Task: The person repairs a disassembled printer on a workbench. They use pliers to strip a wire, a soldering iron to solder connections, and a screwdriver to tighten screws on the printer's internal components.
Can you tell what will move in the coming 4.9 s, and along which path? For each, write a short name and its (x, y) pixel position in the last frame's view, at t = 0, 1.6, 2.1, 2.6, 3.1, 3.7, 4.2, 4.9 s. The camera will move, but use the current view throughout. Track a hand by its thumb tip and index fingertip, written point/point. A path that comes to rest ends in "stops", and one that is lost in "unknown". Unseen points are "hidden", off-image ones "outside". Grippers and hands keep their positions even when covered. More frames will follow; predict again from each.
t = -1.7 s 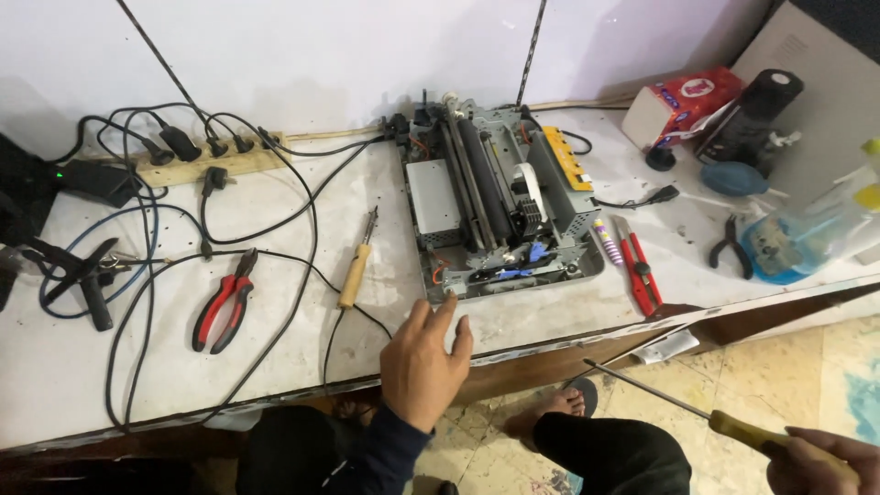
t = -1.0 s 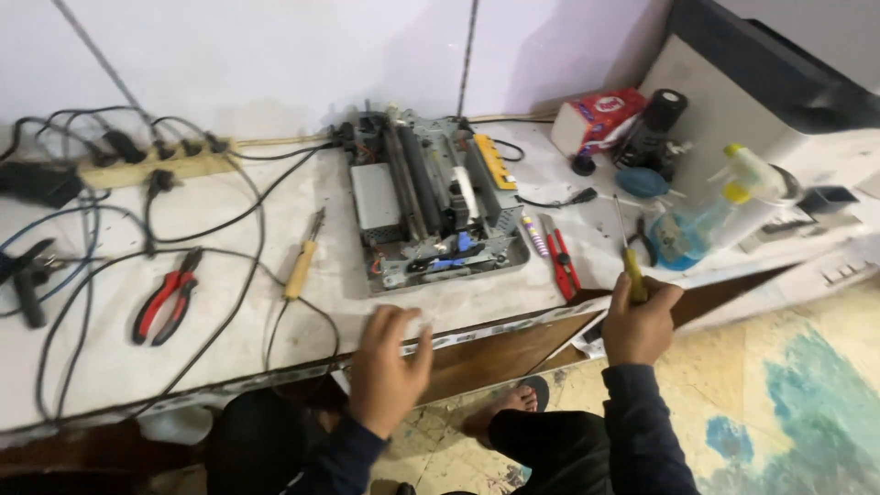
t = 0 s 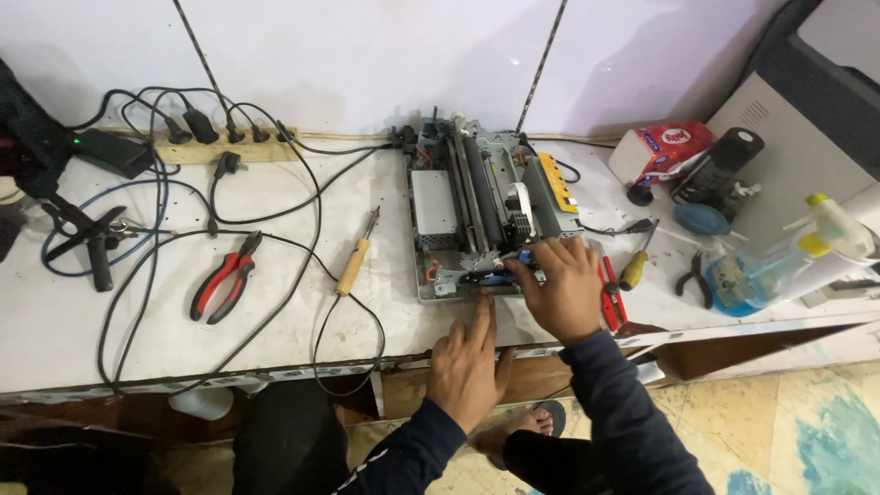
wooden-handled soldering iron: (357, 254) (331, 215) (332, 218) (323, 226) stops
left hand: (513, 347)/(487, 299) (311, 228)/(303, 230) (318, 243)/(306, 236) (367, 312)/(368, 299) (367, 296)/(376, 297) (374, 287)/(370, 295) (374, 298)/(372, 289) (376, 306)/(378, 292)

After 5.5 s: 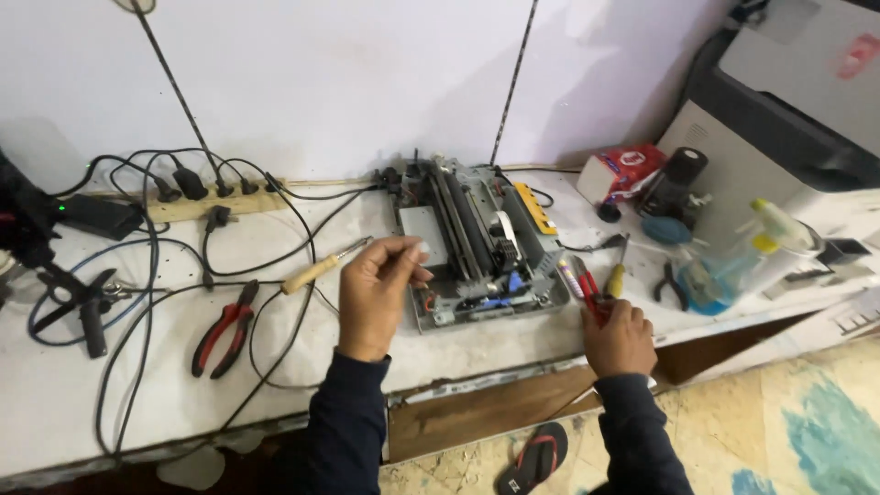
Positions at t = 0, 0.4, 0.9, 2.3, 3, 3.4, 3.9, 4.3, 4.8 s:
red utility knife: (588, 289) (589, 291) (617, 293) (405, 330) (400, 320) (408, 317) (423, 311) (426, 315) (430, 320)
small white plastic piece: (422, 249) (432, 236) (415, 265) (385, 299) (385, 312) (392, 309) (405, 304) (414, 302) (416, 308)
left hand: (417, 251)/(420, 243) (426, 242)/(432, 241) (409, 267)/(412, 268) (377, 291)/(374, 312) (380, 300)/(371, 323) (386, 296)/(377, 320) (396, 288)/(394, 311) (403, 294)/(408, 304) (406, 306)/(412, 306)
right hand: (583, 309)/(609, 310) (599, 304)/(607, 300) (632, 328)/(624, 304) (399, 312)/(396, 314) (379, 323)/(400, 331) (388, 321)/(407, 327) (403, 318)/(422, 323) (418, 319)/(427, 322) (414, 324)/(425, 319)

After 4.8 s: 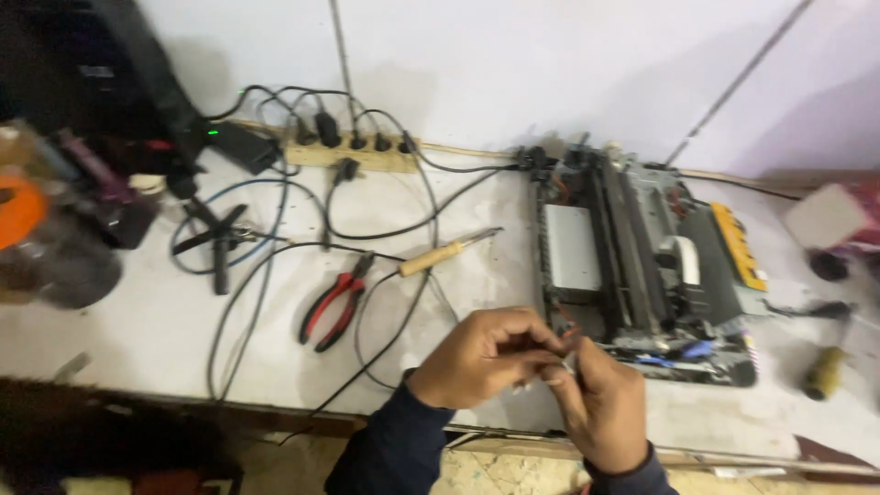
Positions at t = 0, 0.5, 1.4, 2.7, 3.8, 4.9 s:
red utility knife: (573, 374) (577, 382) (578, 374) (609, 415) (585, 388) (602, 380)
small white plastic piece: (568, 363) (565, 372) (568, 368) (571, 351) (575, 386) (586, 371)
left hand: (556, 357)/(561, 356) (560, 364)/(560, 371) (565, 356)/(560, 368) (570, 345)/(566, 359) (573, 373)/(573, 380) (576, 362)/(574, 368)
right hand: (550, 370)/(559, 362) (538, 381)/(568, 373) (547, 372)/(575, 376) (641, 380)/(595, 395) (543, 391)/(578, 388) (574, 378)/(589, 377)

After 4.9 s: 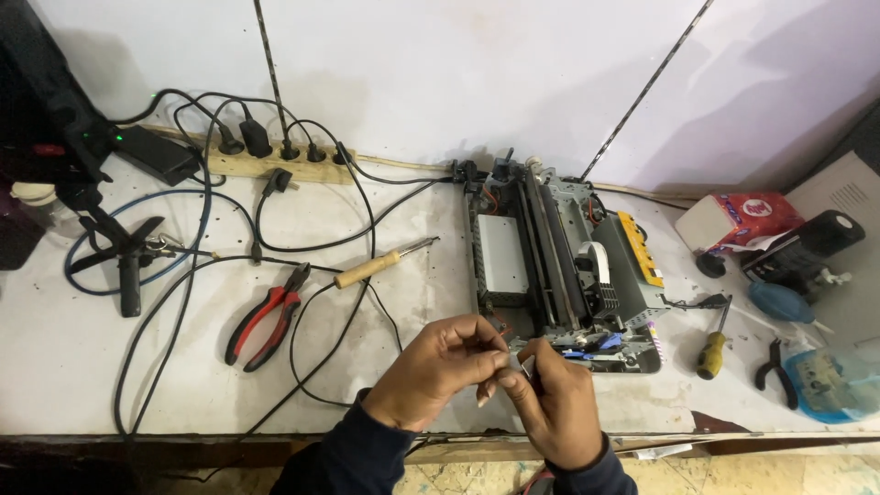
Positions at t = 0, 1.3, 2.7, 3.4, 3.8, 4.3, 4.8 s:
red utility knife: (531, 374) (524, 384) (551, 382) (541, 388) (538, 387) (548, 385) hidden
small white plastic piece: (514, 366) (519, 390) (544, 384) (534, 394) (535, 399) (542, 395) hidden
left hand: (505, 358)/(504, 364) (515, 377)/(514, 396) (535, 370)/(528, 392) (528, 386)/(512, 403) (527, 387)/(510, 411) (533, 382)/(515, 405) (547, 366)/(550, 390)
right hand: (505, 375)/(519, 373) (499, 397)/(507, 397) (523, 392)/(549, 389) (518, 407)/(545, 393) (514, 412)/(537, 401) (525, 403)/(547, 398) (545, 412)/(572, 398)

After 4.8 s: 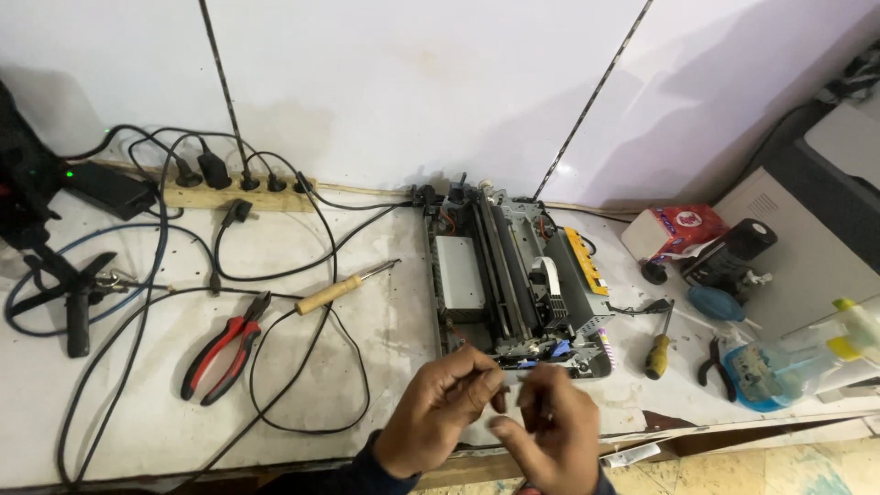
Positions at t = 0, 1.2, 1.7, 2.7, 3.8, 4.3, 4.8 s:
red utility knife: hidden (531, 378) (500, 382) (505, 382) (503, 396) (497, 384) (508, 393)
left hand: (496, 375)/(501, 398) (483, 374)/(481, 401) (480, 378)/(474, 404) (483, 372)/(485, 401) (483, 371)/(485, 392) (481, 372)/(470, 400) (486, 370)/(485, 398)
right hand: (497, 419)/(524, 405) (519, 385)/(506, 392) (475, 398)/(506, 394) (480, 406)/(513, 380) (477, 426)/(521, 402) (479, 410)/(515, 391) (487, 395)/(512, 395)

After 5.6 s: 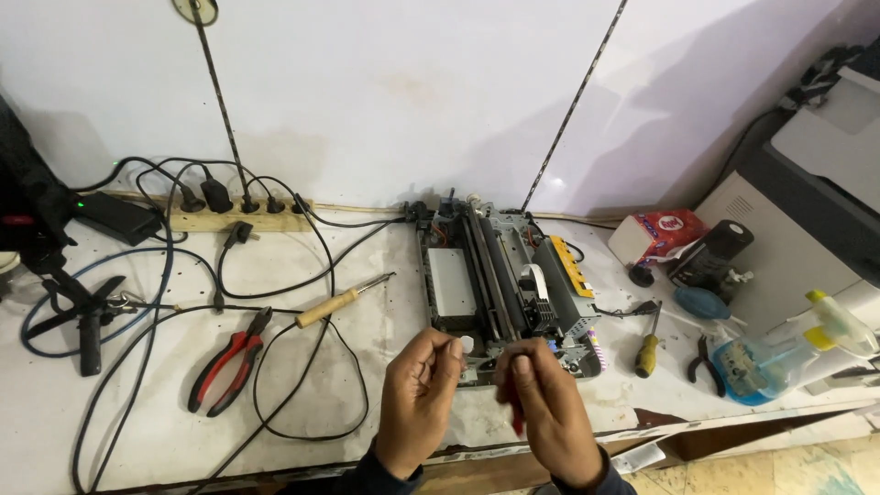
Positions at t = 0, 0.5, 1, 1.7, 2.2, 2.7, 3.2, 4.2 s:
red utility knife: (516, 403) (494, 356) (491, 363) (499, 375) (515, 417) (521, 426) outside (619, 475)
small white plastic piece: (466, 345) (478, 363) (483, 370) (491, 375) (480, 361) (486, 375) hidden hidden
left hand: (458, 349)/(464, 369) (470, 360)/(470, 381) (473, 368)/(468, 392) (480, 371)/(484, 395) (470, 363)/(476, 383) (487, 382)/(495, 359) (489, 399)/(493, 392) (574, 414)/(595, 393)
right hand: (520, 362)/(500, 373) (467, 382)/(502, 377) (469, 385)/(501, 381) (483, 394)/(513, 381) (497, 361)/(493, 373) (501, 367)/(502, 381) (507, 430)/(505, 455) (607, 408)/(596, 414)

